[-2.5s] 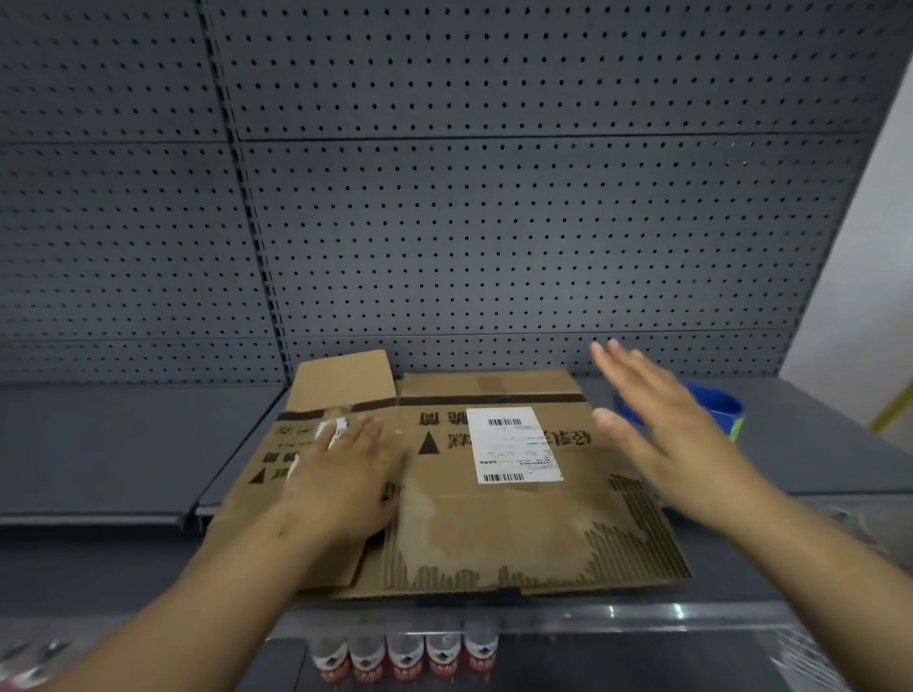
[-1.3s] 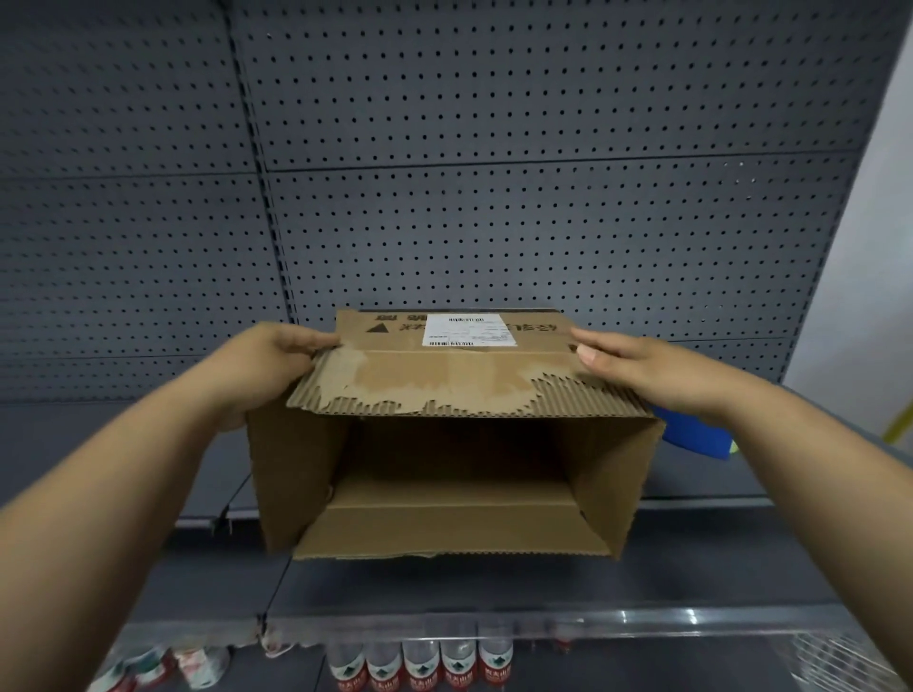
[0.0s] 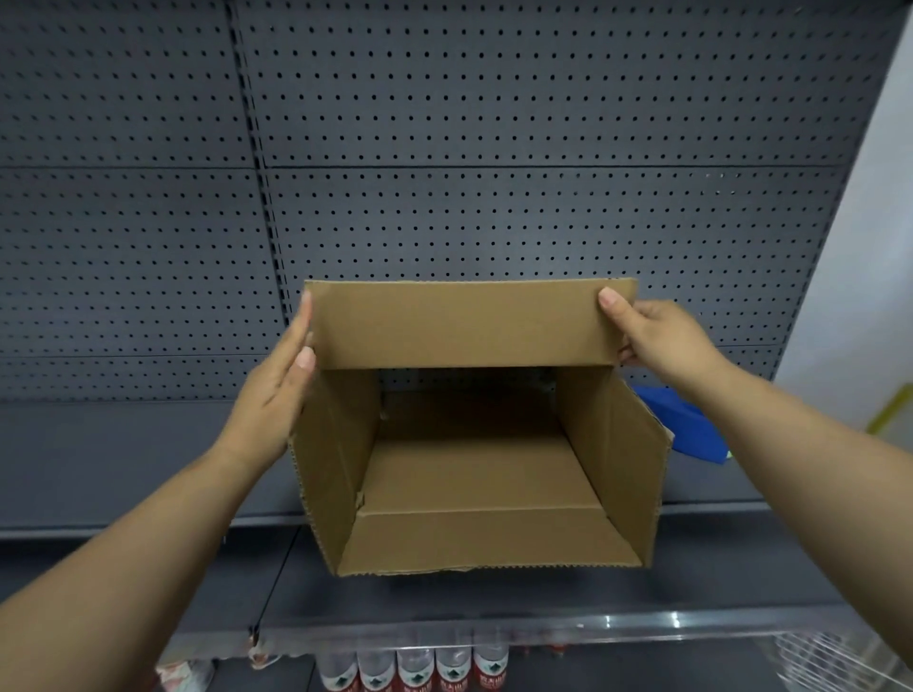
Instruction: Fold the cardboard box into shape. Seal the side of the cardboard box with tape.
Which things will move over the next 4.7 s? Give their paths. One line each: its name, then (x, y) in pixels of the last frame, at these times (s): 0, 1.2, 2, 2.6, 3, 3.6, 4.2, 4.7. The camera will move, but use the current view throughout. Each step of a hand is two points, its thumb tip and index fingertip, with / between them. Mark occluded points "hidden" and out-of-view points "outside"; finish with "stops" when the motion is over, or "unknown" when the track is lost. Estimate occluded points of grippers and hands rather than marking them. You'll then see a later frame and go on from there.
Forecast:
brown cardboard box: (474, 421) (480, 425) (483, 423) (486, 422) (485, 415) (479, 411) (487, 408) (500, 410)
left hand: (316, 336)/(305, 287) (389, 390)/(311, 304) (394, 416)/(390, 358) (391, 424)/(384, 359) (391, 428)/(383, 361) (479, 492)/(500, 388) (490, 470)/(493, 403) (492, 466)/(486, 406)
right hand: (593, 288)/(600, 336) (578, 395)/(611, 327) (595, 433)/(606, 340) (536, 558)/(511, 415) (530, 478)/(537, 351) (528, 456)/(537, 353) (636, 388)/(659, 353) (668, 420)/(655, 382)

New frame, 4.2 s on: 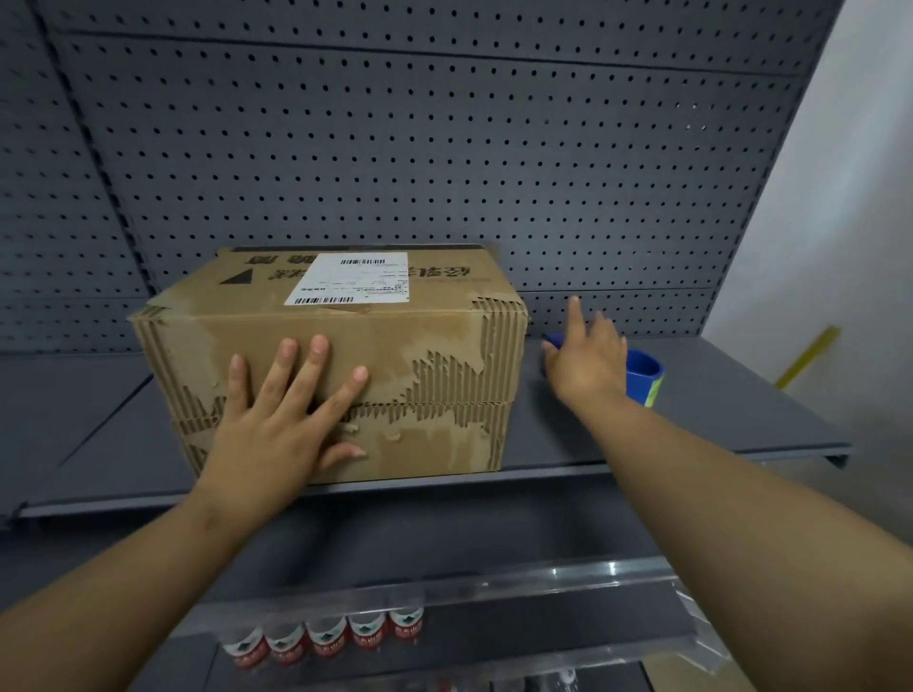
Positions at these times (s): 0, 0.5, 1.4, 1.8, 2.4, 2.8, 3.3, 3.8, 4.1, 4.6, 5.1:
brown cardboard box: (340, 368) (366, 372) (307, 403) (261, 412) (264, 405) stops
blue tape dispenser: (621, 374) (604, 370) (460, 288) (117, 587) (183, 520) (177, 512) (180, 524) (181, 539) (179, 540) (153, 552) (159, 546)
left hand: (364, 439)/(359, 359) (365, 435)/(352, 364) (272, 431)/(280, 369) (248, 429)/(247, 373) (201, 450)/(219, 371) (224, 390)/(235, 368) (241, 403)/(267, 379) (249, 416)/(285, 376) (256, 426)/(291, 408) (239, 385)/(291, 391) (269, 428)/(289, 416)
right hand: (551, 337)/(580, 297) (586, 371)/(577, 330) (522, 265)/(553, 163) (333, 461)/(326, 367) (309, 447)/(303, 369) (303, 438)/(299, 362) (308, 450)/(300, 372) (317, 466)/(296, 388) (320, 465)/(301, 387) (312, 478)/(286, 400) (319, 485)/(287, 412)

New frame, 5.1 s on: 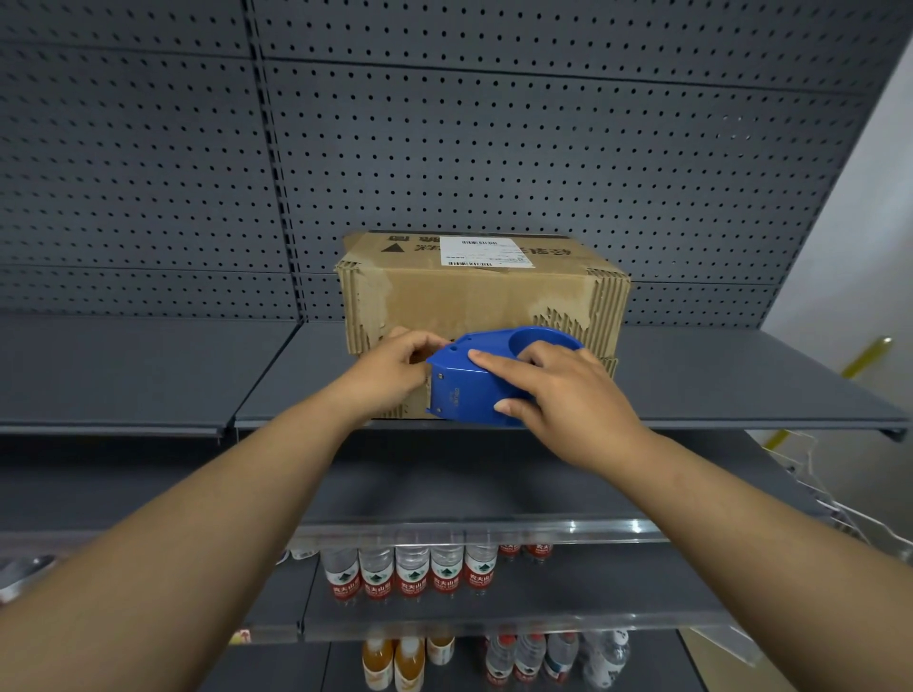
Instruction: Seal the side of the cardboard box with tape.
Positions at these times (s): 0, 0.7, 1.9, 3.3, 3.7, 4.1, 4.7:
blue tape dispenser: (499, 375) (499, 372) (494, 374) (530, 385) (525, 377) (504, 373) (488, 365)
left hand: (442, 361)/(462, 351) (447, 334)/(456, 326) (420, 345)/(432, 351) (397, 357)/(402, 371) (397, 357)/(404, 363) (390, 353)/(398, 356) (381, 344)/(389, 350)
right hand: (496, 397)/(474, 343) (496, 387)/(473, 331) (487, 377)/(467, 317) (522, 381)/(499, 321) (514, 372)/(495, 312) (491, 362)/(481, 308) (473, 353)/(466, 299)

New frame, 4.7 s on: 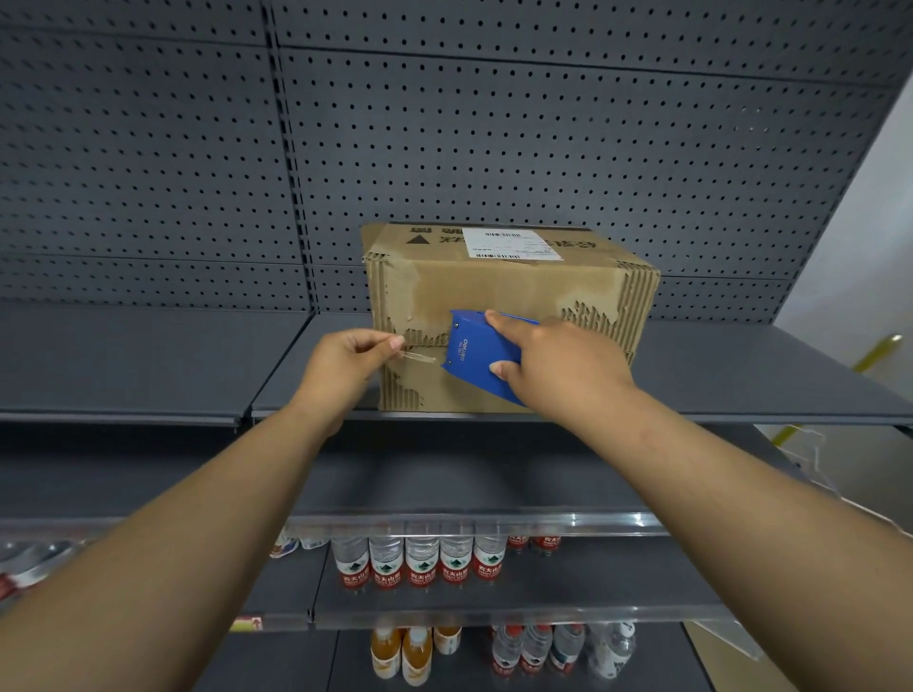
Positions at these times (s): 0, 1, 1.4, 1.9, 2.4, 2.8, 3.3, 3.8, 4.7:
blue tape dispenser: (508, 357) (476, 354) (475, 355) (476, 353) (477, 350) (483, 353) (480, 364) (487, 359) (573, 361)
left hand: (400, 335)/(407, 341) (368, 317)/(370, 342) (369, 319)/(379, 330) (373, 317)/(332, 305) (370, 318)/(384, 318) (392, 303)/(381, 289) (415, 310)/(386, 285) (410, 312)/(382, 284) (419, 312)/(343, 280)
right hand: (493, 345)/(487, 290) (462, 347)/(456, 289) (459, 349)/(453, 290) (459, 348)/(452, 287) (460, 346)/(453, 286) (462, 350)/(453, 290) (462, 391)/(458, 315) (504, 375)/(454, 309) (588, 372)/(534, 308)

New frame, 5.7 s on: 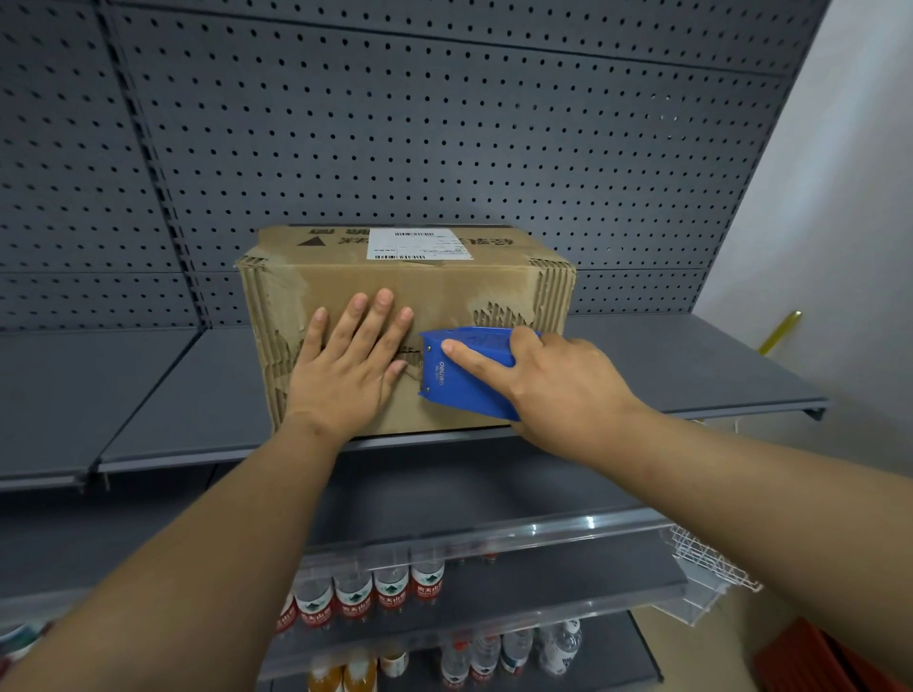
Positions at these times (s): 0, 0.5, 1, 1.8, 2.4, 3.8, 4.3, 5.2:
blue tape dispenser: (489, 374) (506, 374) (558, 372) (583, 367) (592, 366) (637, 355) (624, 347) (622, 363)
left hand: (401, 356)/(404, 302) (400, 355)/(405, 303) (402, 355)/(405, 300) (406, 348)/(412, 297) (501, 348)/(526, 305) (492, 354)/(521, 311) stops
right hand: (509, 382)/(444, 323) (531, 387)/(469, 326) (589, 414)/(536, 334) (618, 412)/(559, 340) (624, 409)/(567, 335) (664, 397)/(619, 326) (651, 379)/(595, 323) (650, 405)/(594, 342)

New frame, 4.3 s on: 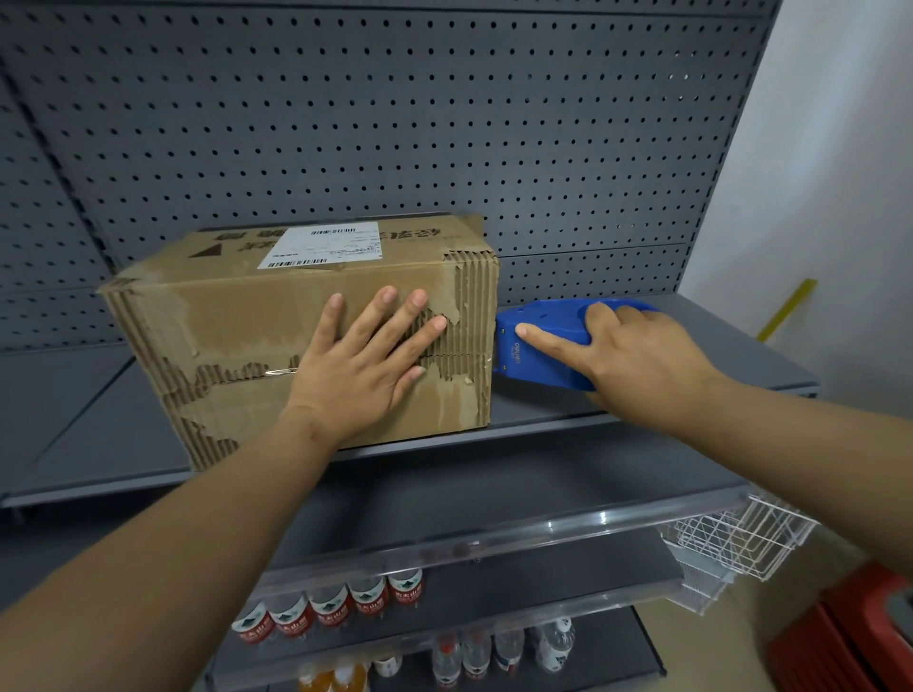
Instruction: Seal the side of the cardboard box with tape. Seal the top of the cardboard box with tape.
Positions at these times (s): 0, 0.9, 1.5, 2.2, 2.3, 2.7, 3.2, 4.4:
blue tape dispenser: (568, 342) (567, 361) (575, 310) (560, 284) (560, 281) (571, 259) (490, 231) (331, 269)
left hand: (422, 361)/(442, 313) (424, 362)/(446, 314) (424, 359)/(444, 313) (489, 370)/(493, 353) (489, 369)/(493, 354) (497, 418)/(498, 392) (293, 422)/(278, 349) (165, 362)/(194, 352)
right hand: (602, 377)/(531, 318) (600, 405)/(534, 339) (583, 329)/(538, 258) (556, 315)/(528, 235) (559, 313)/(530, 232) (576, 297)/(551, 203) (508, 285)/(484, 160) (355, 317)/(323, 189)

